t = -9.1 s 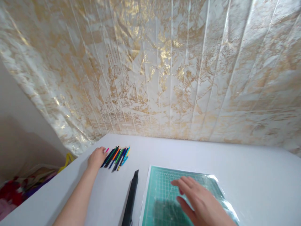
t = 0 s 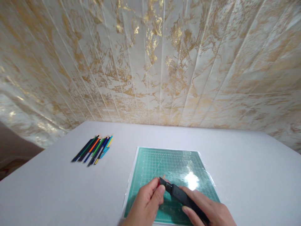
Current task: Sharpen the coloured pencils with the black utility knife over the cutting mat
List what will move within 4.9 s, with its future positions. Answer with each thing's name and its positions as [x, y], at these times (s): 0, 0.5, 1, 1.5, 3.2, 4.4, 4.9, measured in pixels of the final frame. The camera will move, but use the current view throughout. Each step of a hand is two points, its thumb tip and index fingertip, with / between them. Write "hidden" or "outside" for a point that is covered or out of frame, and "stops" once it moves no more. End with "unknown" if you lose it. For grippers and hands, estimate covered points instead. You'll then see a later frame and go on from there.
black utility knife: hidden hidden hidden [182, 195] [193, 182] hidden [183, 195]
left hand: [165, 183]/[169, 190] [165, 184]/[169, 183] [166, 183]/[166, 195] [166, 181]/[166, 191] unknown

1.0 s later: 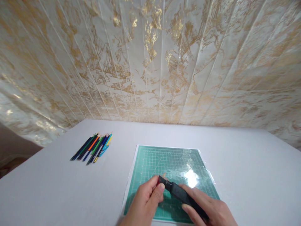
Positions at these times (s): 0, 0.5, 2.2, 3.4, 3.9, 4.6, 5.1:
black utility knife: hidden [182, 194] [193, 181] hidden [183, 194] stops

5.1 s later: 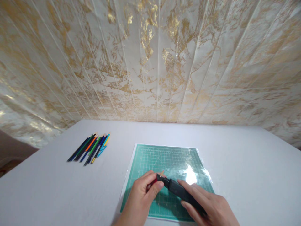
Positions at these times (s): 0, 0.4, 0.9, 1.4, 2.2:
left hand: [163, 179]/[166, 187] [163, 179]/[159, 191] [163, 179]/[164, 170] [163, 178]/[167, 176] [162, 178]/[164, 170]

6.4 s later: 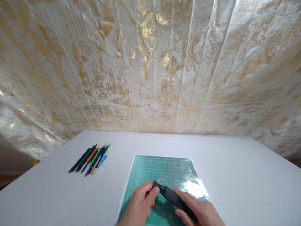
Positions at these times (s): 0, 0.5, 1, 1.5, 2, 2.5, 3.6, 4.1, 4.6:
left hand: [160, 185]/[159, 195] [160, 185]/[161, 194] [159, 185]/[159, 196] [159, 183]/[155, 201] [160, 185]/[163, 188] [160, 186]/[160, 195] [159, 184]/[160, 190] [158, 184]/[162, 182] [159, 184]/[163, 185]

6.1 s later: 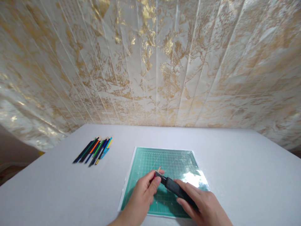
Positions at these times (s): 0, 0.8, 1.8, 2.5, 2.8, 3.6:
left hand: [161, 175]/[164, 175] [161, 175]/[163, 181] [160, 173]/[157, 191] [160, 175]/[162, 169] [160, 176]/[163, 174] [162, 173]/[161, 187]

